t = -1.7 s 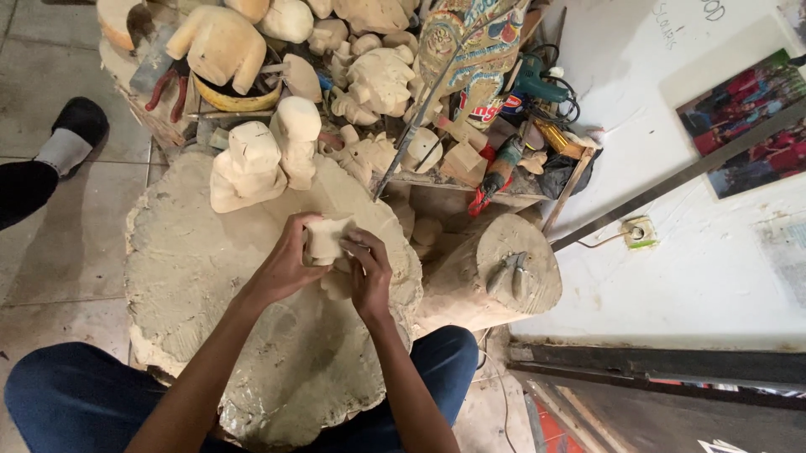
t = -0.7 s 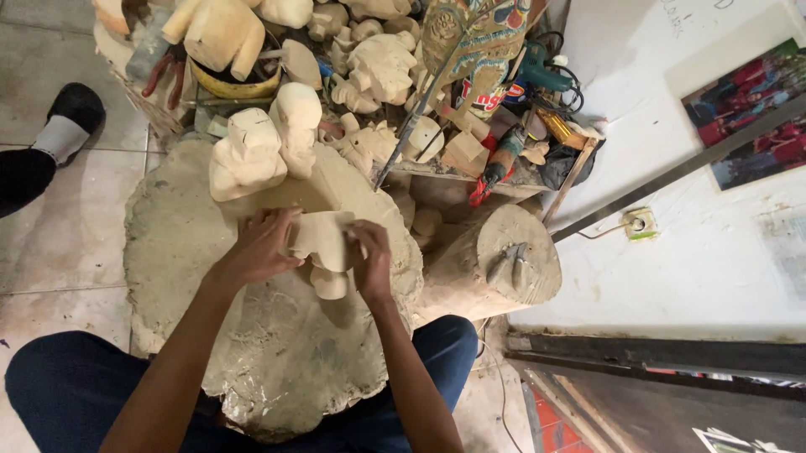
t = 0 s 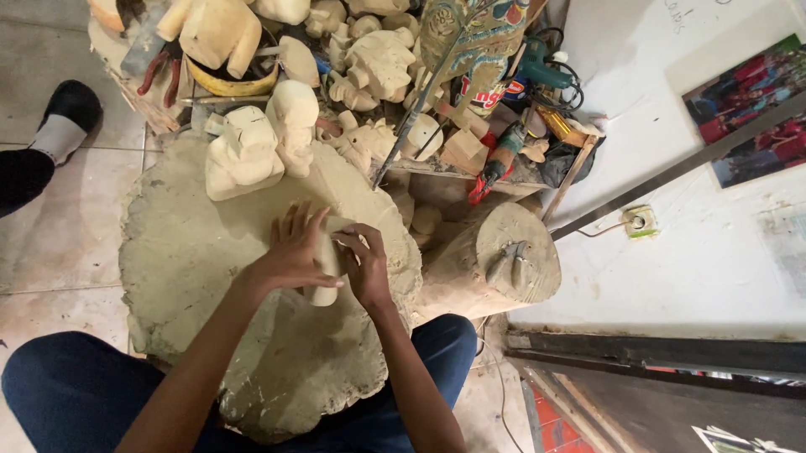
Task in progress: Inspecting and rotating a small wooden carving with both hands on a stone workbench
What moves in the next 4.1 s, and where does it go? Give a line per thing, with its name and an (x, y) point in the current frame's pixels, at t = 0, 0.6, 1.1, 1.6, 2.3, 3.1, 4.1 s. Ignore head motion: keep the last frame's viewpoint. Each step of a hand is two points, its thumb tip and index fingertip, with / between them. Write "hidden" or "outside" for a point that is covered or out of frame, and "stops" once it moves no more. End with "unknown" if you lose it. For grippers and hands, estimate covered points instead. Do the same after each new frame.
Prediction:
right hand: (346, 246)/(333, 236) (340, 244)/(333, 236) (355, 236)/(350, 227) (354, 231)/(349, 224) (348, 242)/(341, 236) stops

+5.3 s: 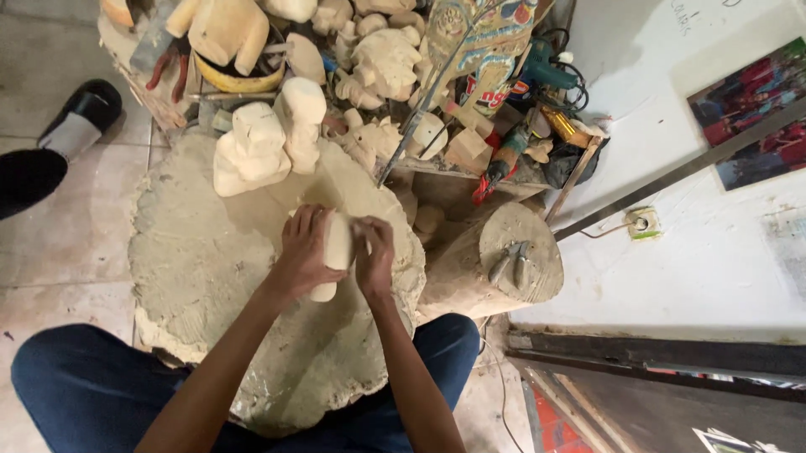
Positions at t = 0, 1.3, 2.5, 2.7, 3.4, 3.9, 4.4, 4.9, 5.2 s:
left hand: (346, 277)/(333, 209) (346, 274)/(333, 209) (298, 276)/(303, 207) (302, 258)/(305, 206) (334, 265)/(335, 206) (346, 258)/(338, 200) (345, 257)/(348, 202) (346, 258)/(351, 204) (348, 257)/(354, 203)

